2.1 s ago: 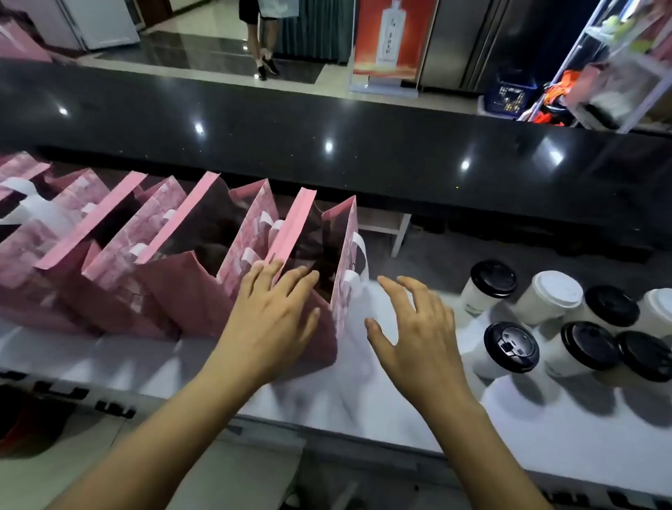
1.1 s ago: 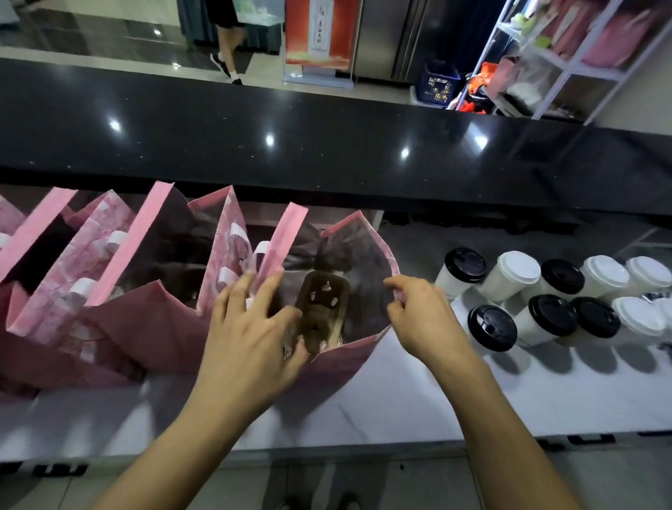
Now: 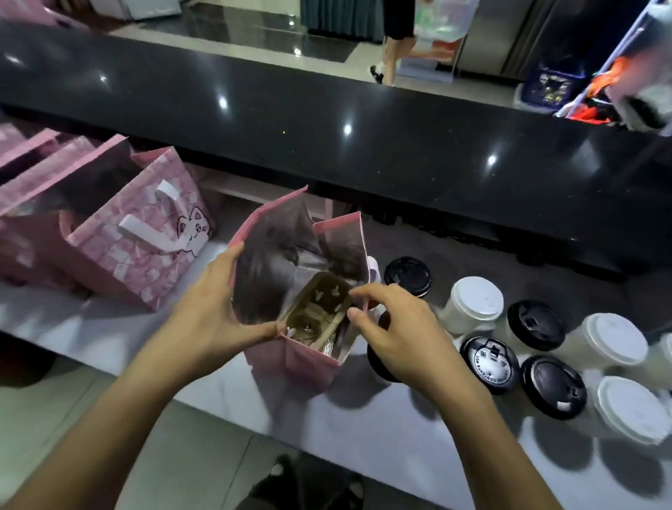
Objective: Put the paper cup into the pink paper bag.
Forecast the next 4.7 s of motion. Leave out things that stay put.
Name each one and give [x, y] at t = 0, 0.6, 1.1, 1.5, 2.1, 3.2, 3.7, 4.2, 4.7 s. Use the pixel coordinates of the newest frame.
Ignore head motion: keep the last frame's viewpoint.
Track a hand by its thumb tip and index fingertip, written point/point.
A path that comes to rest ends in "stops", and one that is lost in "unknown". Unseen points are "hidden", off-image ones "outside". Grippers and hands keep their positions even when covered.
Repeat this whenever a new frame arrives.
pink paper bag: [304, 294] [294, 290] [288, 289] [291, 285] [293, 282] [301, 283] [301, 286] [302, 288] [307, 288]
paper cup with black lid: [380, 360] [394, 336] [262, 289] [271, 320] [270, 332] [239, 300] stops
paper cup with black lid: [406, 279] [406, 279] [406, 279] [406, 279] [406, 279] [399, 284] [371, 189] [315, 279] [307, 290]
left hand: [286, 334]/[248, 240] [284, 350]/[243, 239] [283, 350]/[243, 240] [272, 352]/[235, 242] [277, 355]/[242, 237] [281, 350]/[255, 234] [282, 345]/[249, 230] [274, 346]/[239, 231] [272, 347]/[241, 234]
right hand: [351, 307]/[348, 287] [384, 366]/[393, 306] [266, 320]/[267, 257] [290, 343]/[284, 289] [290, 346]/[266, 304] [387, 286]/[403, 249] [351, 218]/[371, 136] [316, 296]/[312, 249] [321, 290]/[295, 259]

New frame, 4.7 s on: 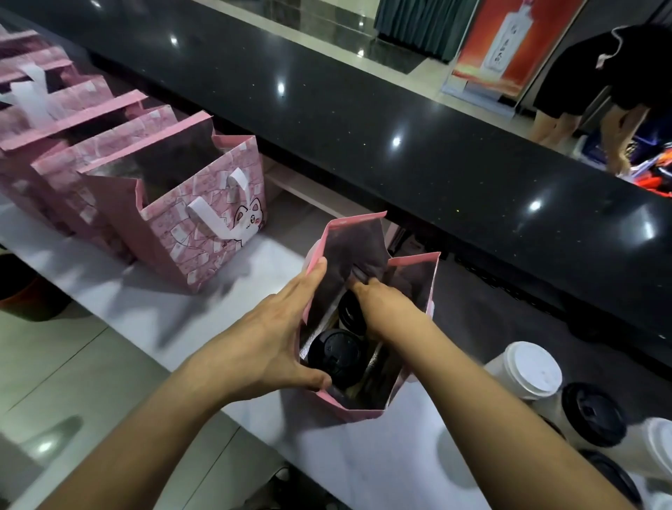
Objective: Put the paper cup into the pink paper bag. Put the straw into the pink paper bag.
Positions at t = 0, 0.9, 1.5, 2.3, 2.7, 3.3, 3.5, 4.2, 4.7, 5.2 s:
pink paper bag: [368, 321] outside outside outside outside outside outside outside outside [361, 332]
paper cup with black lid: [352, 312] hidden hidden hidden hidden hidden hidden hidden hidden [369, 322]
wrapped black straws: hidden hidden hidden hidden hidden outside outside outside [542, 289] [435, 276]
left hand: [333, 384]/[326, 255] [368, 333]/[372, 302] outside/[588, 501] outside outside outside outside outside [393, 356]/[398, 335] [337, 340]/[328, 325]
right hand: [372, 320]/[350, 279] [423, 310]/[427, 276] outside outside outside outside outside outside [553, 318]/[531, 297] [425, 279]/[412, 259]

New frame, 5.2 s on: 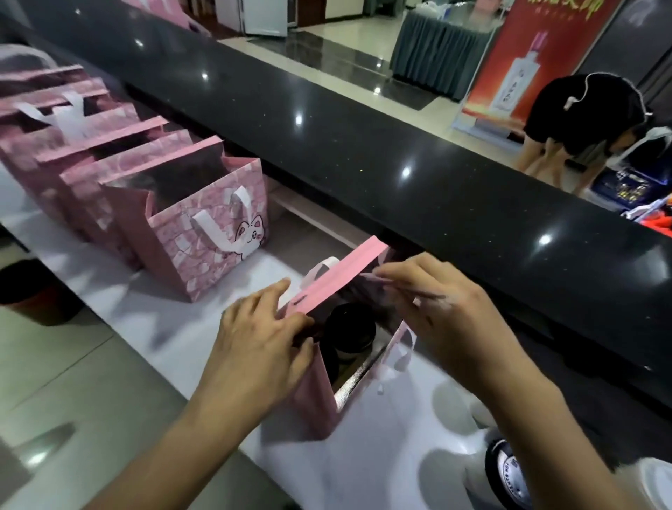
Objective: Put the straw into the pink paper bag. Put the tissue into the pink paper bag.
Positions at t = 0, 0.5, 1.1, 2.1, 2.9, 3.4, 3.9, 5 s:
pink paper bag: [341, 342] [341, 340] [346, 344] [319, 321] stops
wrapped black straws: [404, 287] [329, 310] hidden hidden hidden hidden hidden hidden
left hand: [312, 344]/[308, 332] [308, 345]/[295, 274] [306, 354]/[301, 274] [549, 507]/[549, 472] outside outside outside outside
right hand: [394, 289]/[384, 270] [358, 316]/[353, 309] [340, 299]/[336, 292] outside outside outside outside outside

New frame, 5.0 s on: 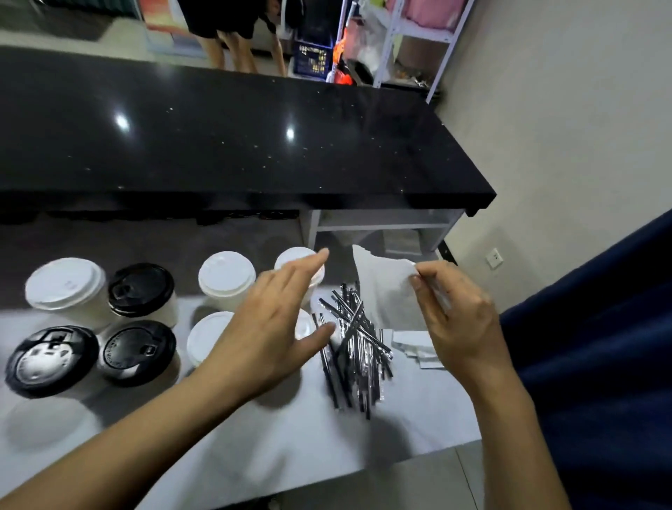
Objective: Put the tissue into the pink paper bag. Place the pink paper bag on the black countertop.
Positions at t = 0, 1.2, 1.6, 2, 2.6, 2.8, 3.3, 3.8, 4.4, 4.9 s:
white tissue: [391, 289] [213, 334] outside outside outside outside outside outside hidden hidden
left hand: [333, 327]/[328, 255] [200, 322]/[209, 292] outside outside outside outside outside outside outside outside
right hand: [417, 280]/[412, 276] [247, 343]/[245, 294] [68, 325]/[31, 316] outside outside outside outside outside outside outside

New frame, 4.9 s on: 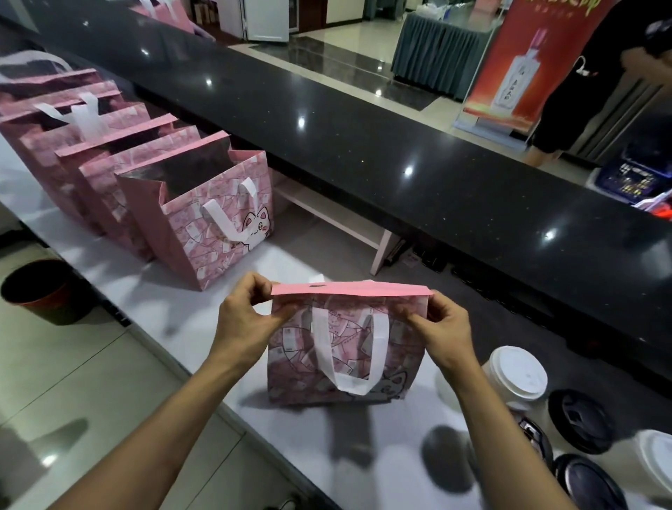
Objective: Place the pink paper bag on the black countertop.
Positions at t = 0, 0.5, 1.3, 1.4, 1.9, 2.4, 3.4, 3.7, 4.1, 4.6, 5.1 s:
pink paper bag: [346, 342] [342, 344] [341, 353] [342, 355] [343, 359] [348, 359] outside outside outside outside outside
left hand: [298, 308]/[273, 297] [286, 305]/[295, 301] [298, 308]/[297, 304] [295, 309]/[296, 304] [320, 316]/[311, 312] [294, 300]/[297, 297] outside outside outside outside outside
right hand: [397, 310]/[403, 298] [411, 320]/[410, 307] [384, 317]/[389, 316] [396, 325]/[396, 323] [406, 332]/[403, 328] [415, 340]/[415, 342] outside outside outside outside outside

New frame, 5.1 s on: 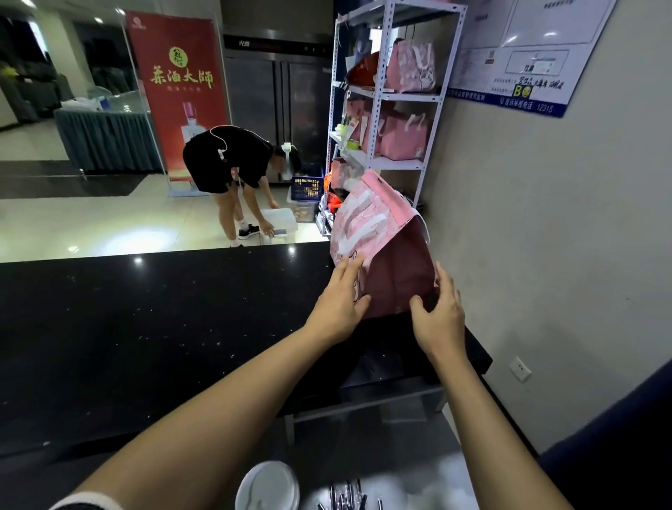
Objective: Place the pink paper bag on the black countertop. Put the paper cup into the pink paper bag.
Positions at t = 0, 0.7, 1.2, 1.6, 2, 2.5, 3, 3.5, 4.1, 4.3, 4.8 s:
pink paper bag: [380, 247] [394, 237] [394, 237] [394, 237] [394, 237] [394, 237] [394, 237] [394, 237] [394, 237] [394, 237] hidden
left hand: [367, 298]/[361, 255] [139, 485]/[148, 443] outside unknown
right hand: [417, 298]/[438, 265] [206, 444]/[203, 407] outside unknown

